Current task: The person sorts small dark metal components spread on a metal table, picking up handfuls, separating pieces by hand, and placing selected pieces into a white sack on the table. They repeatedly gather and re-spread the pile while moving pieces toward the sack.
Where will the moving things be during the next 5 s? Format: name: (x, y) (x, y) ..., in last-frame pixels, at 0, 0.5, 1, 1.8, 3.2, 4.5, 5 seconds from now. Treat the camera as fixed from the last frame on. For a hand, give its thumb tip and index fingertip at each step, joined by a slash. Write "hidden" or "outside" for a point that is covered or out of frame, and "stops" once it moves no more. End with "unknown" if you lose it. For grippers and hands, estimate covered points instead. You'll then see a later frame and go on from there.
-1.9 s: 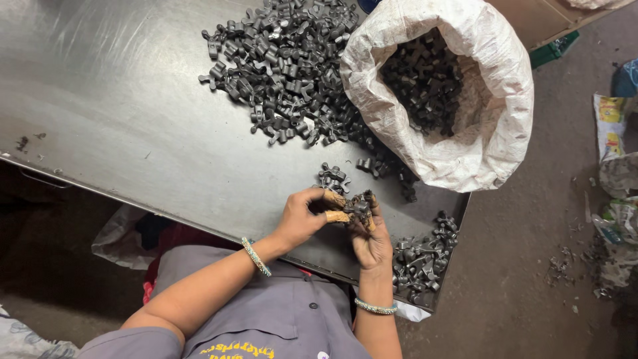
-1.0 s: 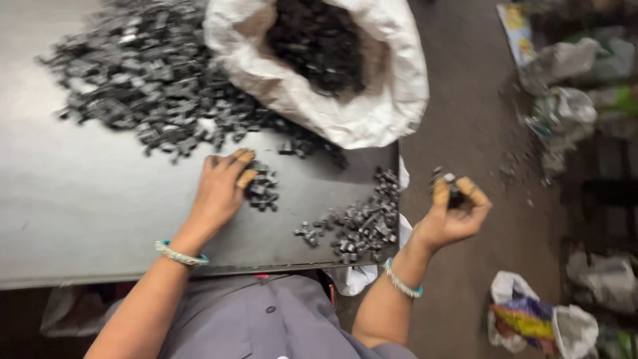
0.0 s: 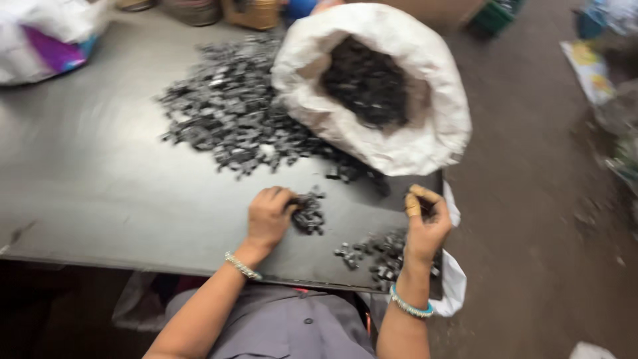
small dark metal component: hidden (303, 216) (484, 219) hidden hidden hidden hidden
handful of dark metal components: hidden hidden hidden hidden (264, 219) (260, 219) (295, 235)
small bunch of dark metal components: hidden hidden hidden hidden hidden (304, 211) (329, 215)
left hand: (298, 203)/(297, 193) (291, 222)/(283, 212) (287, 235)/(294, 203) (304, 218)/(300, 210) (272, 188)/(284, 191) (268, 187)/(283, 194) (307, 206)/(319, 213)
right hand: (409, 196)/(417, 190) (303, 229)/(311, 202) (480, 212)/(495, 220) (322, 226)/(327, 203) (312, 252)/(314, 232) (306, 219)/(301, 201) (337, 214)/(338, 200)

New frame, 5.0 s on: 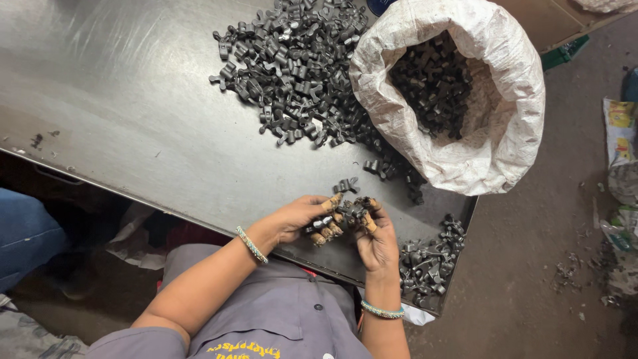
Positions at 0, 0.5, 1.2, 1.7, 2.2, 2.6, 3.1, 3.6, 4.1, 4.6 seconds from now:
handful of dark metal components: (321, 222) (313, 210) (302, 205) (344, 181) hidden hidden hidden hidden hidden hidden
small bunch of dark metal components: (357, 210) (363, 211) (367, 200) (412, 196) (473, 129) (413, 113) (238, 34) hidden hidden hidden
pile of dark metal components: (294, 72) (294, 72) (294, 72) (294, 72) (294, 72) (294, 72) (294, 72) (296, 76) (304, 97) (316, 98)
left hand: (342, 196)/(350, 206) (326, 180)/(347, 196) (319, 175)/(335, 187) (353, 136)/(370, 154) (396, 134)/(390, 107) (288, 210)/(284, 191) (118, 339)/(122, 331) (116, 345)/(121, 336) (131, 337)/(136, 331) (142, 315)/(152, 297)
right hand: (365, 212)/(370, 198) (344, 214)/(351, 198) (379, 200)/(384, 184) (430, 189)/(429, 180) (481, 114)/(491, 102) (422, 106)/(424, 90) (198, 35)/(206, 19) (205, 83)/(203, 43) (269, 167)/(259, 146) (323, 205)/(331, 184)

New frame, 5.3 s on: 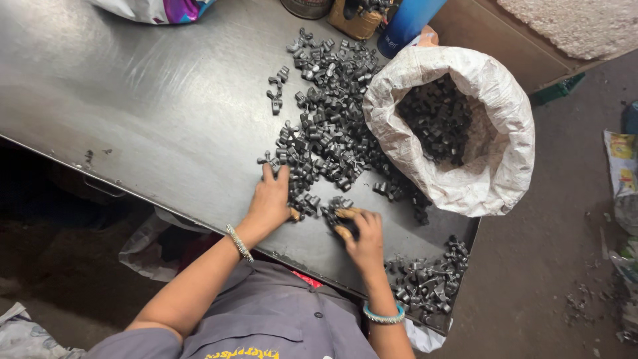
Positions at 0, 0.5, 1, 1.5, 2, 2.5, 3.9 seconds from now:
handful of dark metal components: hidden hidden hidden hidden (330, 229) (319, 209) (316, 238)
left hand: (298, 211)/(288, 164) (330, 206)/(318, 170) (349, 222)/(344, 211) (355, 234)/(361, 222) (347, 214)/(355, 216) (345, 202)/(344, 202) (336, 213)/(345, 214)
right hand: (337, 227)/(345, 210) (338, 241)/(368, 228) (359, 246)/(378, 234) (359, 241)/(377, 236) (359, 242)/(377, 236) (360, 232)/(364, 217) (368, 218)/(365, 201)

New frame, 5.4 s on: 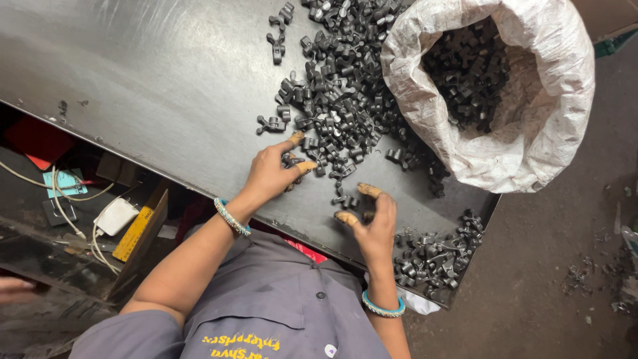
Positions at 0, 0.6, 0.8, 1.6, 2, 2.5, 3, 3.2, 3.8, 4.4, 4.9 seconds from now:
handful of dark metal components: (290, 163) (316, 188) (324, 205) (324, 228) (327, 227) (316, 210) (323, 187) (313, 186) (323, 196) (325, 213) (311, 205)
small dark metal component: hidden (367, 212) (369, 216) (369, 219) (503, 261) hidden hidden hidden hidden hidden hidden
left hand: (315, 165)/(298, 138) (338, 194)/(333, 169) (352, 201)/(354, 195) (349, 204)/(361, 206) (346, 206)/(359, 208) (336, 188)/(349, 188) (349, 164)/(357, 160) (339, 174)/(344, 168) (346, 198)/(346, 180) (336, 181)/(355, 192) (325, 170)/(340, 175)
right hand: (341, 213)/(366, 192) (368, 217)/(378, 200) (377, 221)/(379, 205) (376, 228)/(382, 216) (492, 248)/(516, 253) (547, 255)/(566, 252) (378, 207)/(384, 185) (364, 202)/(373, 179) (372, 217)/(390, 203) (362, 212)/(375, 203) (373, 218)/(390, 207)

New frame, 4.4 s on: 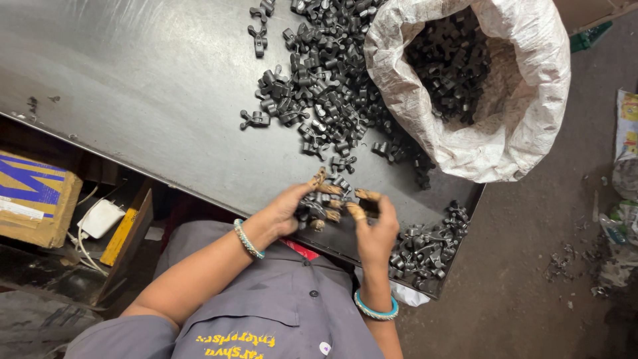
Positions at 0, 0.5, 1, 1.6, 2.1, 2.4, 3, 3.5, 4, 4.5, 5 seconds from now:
handful of dark metal components: (313, 207) (299, 199) (308, 206) (303, 191) (405, 123) hidden hidden hidden hidden hidden hidden
small dark metal component: (368, 207) (371, 207) (361, 192) (355, 194) (379, 216) (373, 226) (359, 213) (359, 208) (550, 239) hidden hidden
left hand: (323, 175)/(343, 185) (311, 164)/(327, 169) (320, 168)/(339, 183) (308, 155)/(329, 170) (420, 69)/(435, 91) (470, 114)/(467, 79) (347, 214)/(345, 201) (346, 212)/(344, 201) (294, 90)/outside (270, 131)/(286, 67) (277, 166)/(280, 112)
right hand: (350, 206)/(363, 196) (362, 211)/(378, 200) (345, 189)/(355, 179) (354, 200)/(366, 184) (382, 225)/(396, 212) (380, 234)/(389, 222) (368, 216)/(368, 204) (356, 216)/(362, 198) (547, 230)/(568, 233) (446, 206)/(455, 204) (334, 176)/(332, 157)

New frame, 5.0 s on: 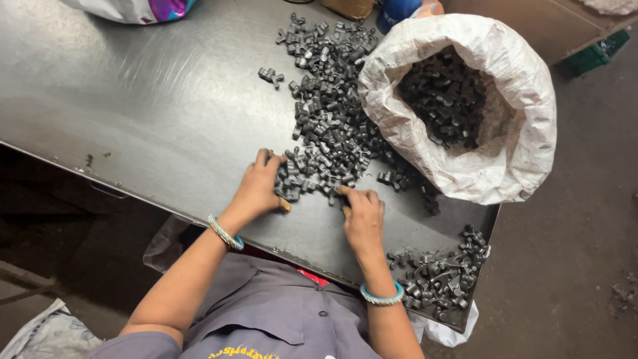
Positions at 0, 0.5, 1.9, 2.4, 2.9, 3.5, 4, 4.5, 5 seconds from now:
handful of dark metal components: hidden hidden (322, 228) (307, 212) (333, 248) (331, 243) (312, 236) (331, 227) (335, 229)
small bunch of dark metal components: hidden (377, 228) (367, 240) (357, 204) (365, 236) (374, 249) (373, 225) (389, 214) (384, 223)
left hand: (289, 201)/(289, 153) (326, 230)/(307, 193) (342, 219)/(343, 219) (328, 196)/(333, 199) (353, 230)/(359, 232) (340, 204)/(353, 231) (334, 222)/(338, 219) (345, 224)/(333, 208) (350, 212)/(347, 220)
right hand: (345, 208)/(341, 190) (385, 231)/(390, 216) (373, 229)/(366, 231) (346, 203)/(353, 189) (372, 233)/(371, 224) (361, 247)/(367, 236) (365, 224)/(379, 209) (380, 221)/(396, 202) (396, 223)/(390, 213)

